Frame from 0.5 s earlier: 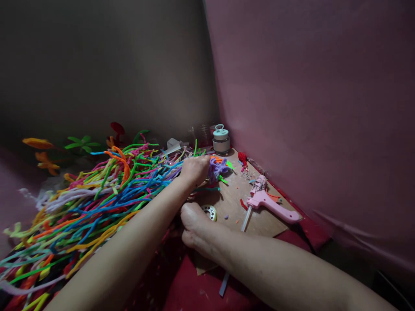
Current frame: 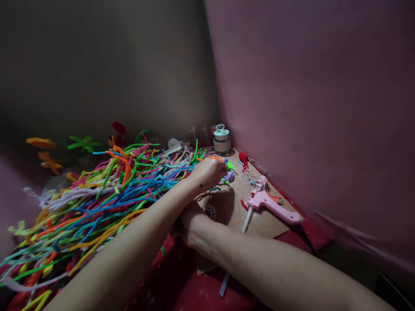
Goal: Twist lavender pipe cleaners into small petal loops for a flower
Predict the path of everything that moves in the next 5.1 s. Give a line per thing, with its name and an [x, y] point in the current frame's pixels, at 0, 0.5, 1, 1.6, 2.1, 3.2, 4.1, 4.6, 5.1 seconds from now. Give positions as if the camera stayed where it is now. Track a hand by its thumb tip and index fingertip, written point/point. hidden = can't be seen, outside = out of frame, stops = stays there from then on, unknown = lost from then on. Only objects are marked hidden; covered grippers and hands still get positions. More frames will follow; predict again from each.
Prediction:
lavender pipe cleaner: hidden hidden hidden hidden hidden hidden [145, 204] [94, 228] [91, 243]
left hand: [226, 171]/[226, 172] [161, 222]/[171, 216] [108, 223]/[112, 208] [120, 211]/[122, 198] [125, 219]/[129, 208] [127, 221]/[131, 209] [109, 219]/[110, 204] [90, 219]/[102, 223] [50, 217]/[52, 218]
right hand: [176, 196]/[170, 201] [167, 219]/[164, 217] [156, 206]/[157, 204] [147, 176]/[147, 174] [151, 182]/[147, 185] [137, 179]/[137, 180] [133, 185]/[146, 183] [116, 245]/[126, 249] [124, 251]/[133, 251]

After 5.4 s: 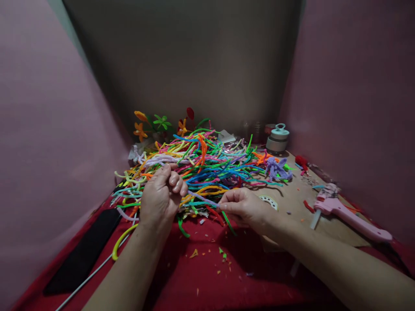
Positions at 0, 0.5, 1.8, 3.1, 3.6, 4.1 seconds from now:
lavender pipe cleaner: [196, 196] [196, 185] [200, 178] outside hidden hidden
left hand: [174, 166]/[177, 166] [170, 164]/[173, 164] [202, 182]/[205, 179] outside unknown
right hand: [218, 207]/[225, 212] [222, 201]/[223, 207] [221, 201]/[221, 209] [220, 207]/[225, 213] [221, 206]/[225, 210] [218, 218]/[219, 224]

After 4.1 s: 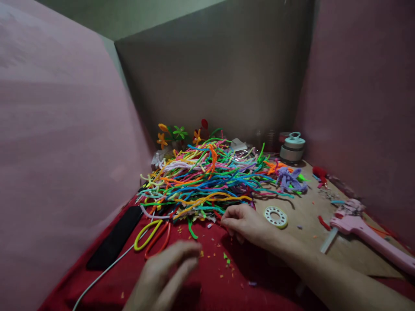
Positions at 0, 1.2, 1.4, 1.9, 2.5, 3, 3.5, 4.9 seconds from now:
long lavender pipe cleaner: hidden hidden hidden hidden hidden hidden [239, 101] [206, 168]
left hand: [194, 266]/[202, 251] [209, 191]/[211, 188] [207, 192]/[210, 187] [207, 194]/[210, 188] [196, 178]/[199, 170] [198, 174]/[196, 165] [190, 172]/[195, 165] [208, 183]/[208, 185]
right hand: [223, 223]/[224, 229] [225, 241]/[224, 249] [225, 233]/[222, 240] [222, 174]/[220, 178] [219, 169]/[217, 169] [223, 156]/[223, 159] [260, 119]/[265, 126] [222, 200]/[223, 205]

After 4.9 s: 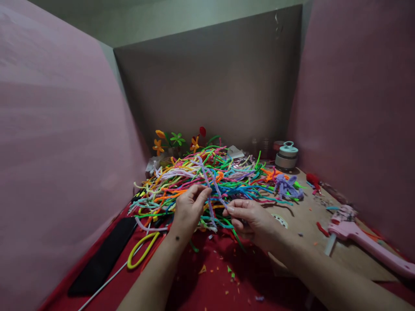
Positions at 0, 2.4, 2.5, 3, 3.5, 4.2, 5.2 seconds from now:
long lavender pipe cleaner: [209, 175] [210, 187] [210, 193] [221, 200] [220, 193] [213, 197] [220, 195]
right hand: [227, 209]/[228, 214] [228, 214]/[221, 208] [229, 219]/[222, 213] [238, 216]/[227, 207] [242, 193]/[232, 193] [240, 193]/[232, 193] [245, 187]/[245, 192]

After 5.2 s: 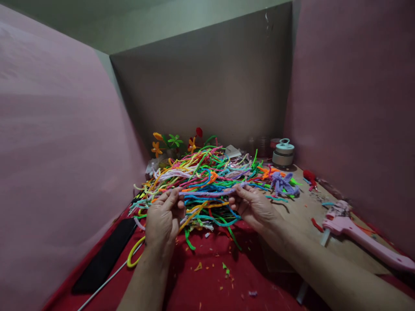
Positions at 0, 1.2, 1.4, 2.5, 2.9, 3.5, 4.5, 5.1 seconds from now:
scissors with red and yellow handles: [136, 251] [136, 251] [136, 251] [156, 251] [155, 253] [153, 258] hidden [216, 212]
long lavender pipe cleaner: [213, 194] [221, 194] [230, 195] [243, 192] [242, 192] [229, 205] [221, 179] [250, 183]
golden yellow pipe cleaner: hidden hidden [185, 222] [185, 222] [185, 222] [203, 250] [188, 201] hidden
left hand: [182, 191]/[180, 190] [188, 193]/[185, 199] [206, 200]/[203, 206] [153, 247]/[151, 249] unknown
right hand: [237, 186]/[238, 190] [234, 188]/[232, 188] [222, 205]/[219, 196] [221, 207]/[224, 208] [221, 206]/[223, 206] [218, 242]/[215, 240] [207, 204]/[205, 203] [235, 193]/[234, 195]

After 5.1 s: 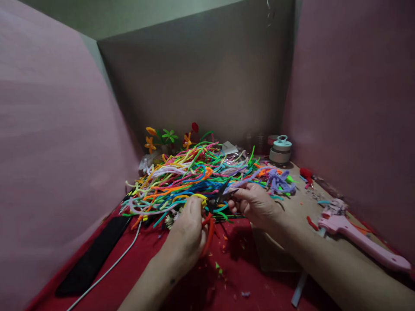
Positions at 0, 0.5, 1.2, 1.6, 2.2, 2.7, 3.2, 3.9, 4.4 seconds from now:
scissors with red and yellow handles: [207, 213] [205, 215] [206, 217] [206, 215] [206, 215] [205, 211] [194, 203] [184, 208] [190, 204]
long lavender pipe cleaner: [245, 181] [242, 183] [241, 185] [242, 183] [252, 181] [260, 181] [273, 211] [272, 239] [250, 256]
left hand: [203, 223]/[208, 213] [196, 224]/[203, 218] [198, 226]/[204, 220] [198, 221]/[203, 216] [198, 226]/[201, 223] [202, 222]/[202, 219] [210, 206]/[208, 206] [211, 218]/[204, 208] [213, 212]/[209, 207]
right hand: [229, 191]/[228, 193] [228, 194]/[228, 196] [230, 196]/[230, 199] [230, 196]/[230, 199] [230, 192]/[231, 197] [232, 189]/[232, 195] [223, 213]/[216, 213] [219, 215]/[218, 220] [219, 221]/[222, 222]

